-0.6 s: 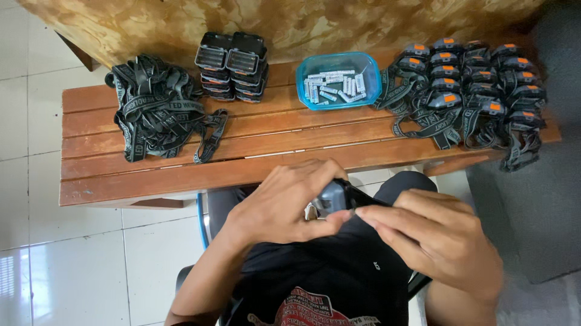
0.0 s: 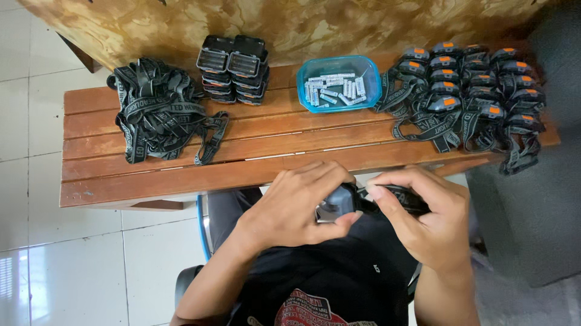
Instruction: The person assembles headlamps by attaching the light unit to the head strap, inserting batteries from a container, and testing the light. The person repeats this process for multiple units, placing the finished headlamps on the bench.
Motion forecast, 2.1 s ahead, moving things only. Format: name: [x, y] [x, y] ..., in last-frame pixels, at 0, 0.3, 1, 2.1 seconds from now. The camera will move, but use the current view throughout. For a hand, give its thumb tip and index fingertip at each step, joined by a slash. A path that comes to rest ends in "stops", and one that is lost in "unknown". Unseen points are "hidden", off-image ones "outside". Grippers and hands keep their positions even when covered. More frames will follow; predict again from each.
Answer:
black headlamp with orange button: [340, 201] [340, 186] [323, 190] [318, 174]
black and gray LED head strap: [395, 199] [381, 200] [364, 194] [340, 209]
left hand: [356, 217]/[348, 188] [360, 200]/[345, 176] [344, 210]/[337, 188] [308, 188]/[322, 158]
right hand: [374, 186]/[375, 187] [373, 177]/[371, 186] [376, 175]/[373, 197] [346, 222]/[347, 222]

